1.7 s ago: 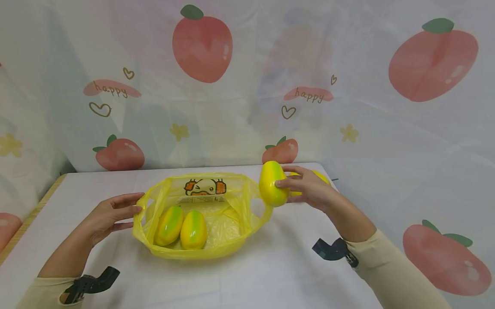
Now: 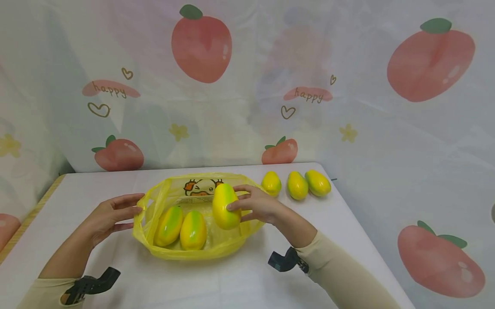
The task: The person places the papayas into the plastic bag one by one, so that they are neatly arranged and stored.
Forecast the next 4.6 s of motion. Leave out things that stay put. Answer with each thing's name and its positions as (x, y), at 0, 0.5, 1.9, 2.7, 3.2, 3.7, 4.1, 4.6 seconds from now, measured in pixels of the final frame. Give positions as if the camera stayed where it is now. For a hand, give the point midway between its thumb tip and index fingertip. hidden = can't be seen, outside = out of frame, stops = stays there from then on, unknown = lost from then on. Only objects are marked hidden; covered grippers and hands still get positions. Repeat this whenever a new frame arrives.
yellow-green papaya: (226, 206) (220, 215) (216, 230) stops
right hand: (239, 197) (232, 206) (227, 223) (225, 226) (225, 223) (247, 183) (294, 154) (328, 155)

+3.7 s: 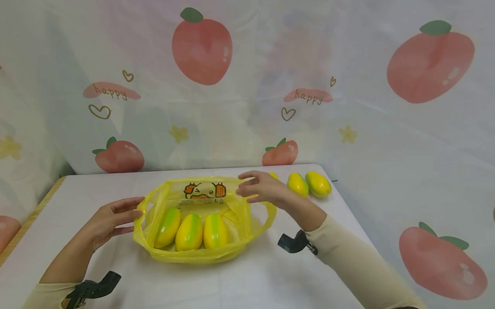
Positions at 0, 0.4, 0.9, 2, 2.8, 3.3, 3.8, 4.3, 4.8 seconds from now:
right hand: (247, 184) (294, 155) (328, 156) (333, 178) (334, 182) (333, 183) (334, 184) (335, 185) (328, 183)

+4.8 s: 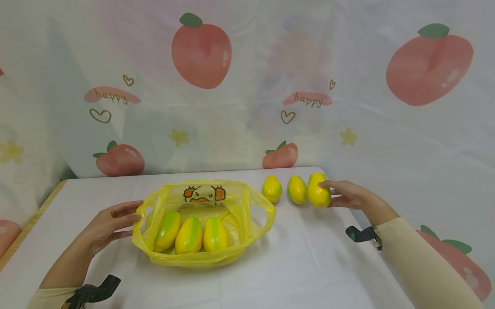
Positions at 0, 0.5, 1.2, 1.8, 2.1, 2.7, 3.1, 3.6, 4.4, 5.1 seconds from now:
yellow-green papaya: (319, 191) (305, 186) (289, 186) (268, 189) (253, 194) (235, 212) (234, 217) (239, 222) (240, 228) (238, 228)
right hand: (329, 186) (314, 182) (298, 183) (278, 184) (264, 189) (248, 203) (247, 208) (249, 214) (248, 223) (250, 217)

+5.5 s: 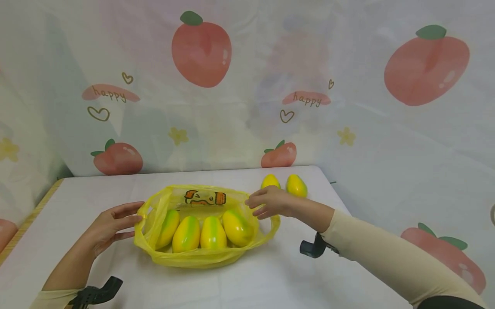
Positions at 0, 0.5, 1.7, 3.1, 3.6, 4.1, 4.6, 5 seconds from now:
right hand: (258, 201) (289, 168) (314, 178) (312, 186) stops

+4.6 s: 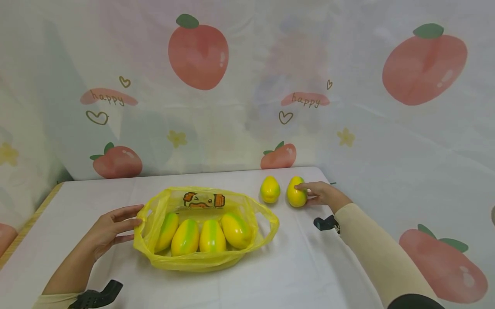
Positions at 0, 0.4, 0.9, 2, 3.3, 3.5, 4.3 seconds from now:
yellow-green papaya: (297, 191) (299, 191) (297, 189) (289, 186) (271, 192) (267, 194) (244, 199)
right hand: (312, 188) (314, 187) (311, 185) (297, 183) (282, 187) (278, 188) (257, 193)

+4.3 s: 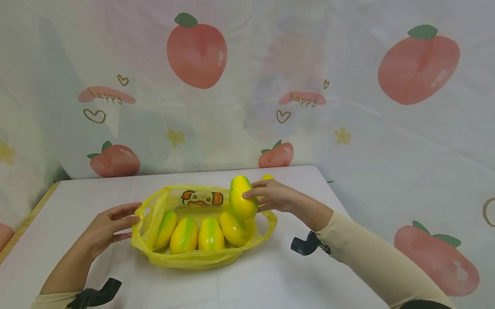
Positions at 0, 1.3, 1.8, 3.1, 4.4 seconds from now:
yellow-green papaya: (243, 197) (209, 211) (204, 210) (198, 209) (199, 208)
right hand: (256, 191) (220, 206) (215, 204) (216, 201) (289, 167)

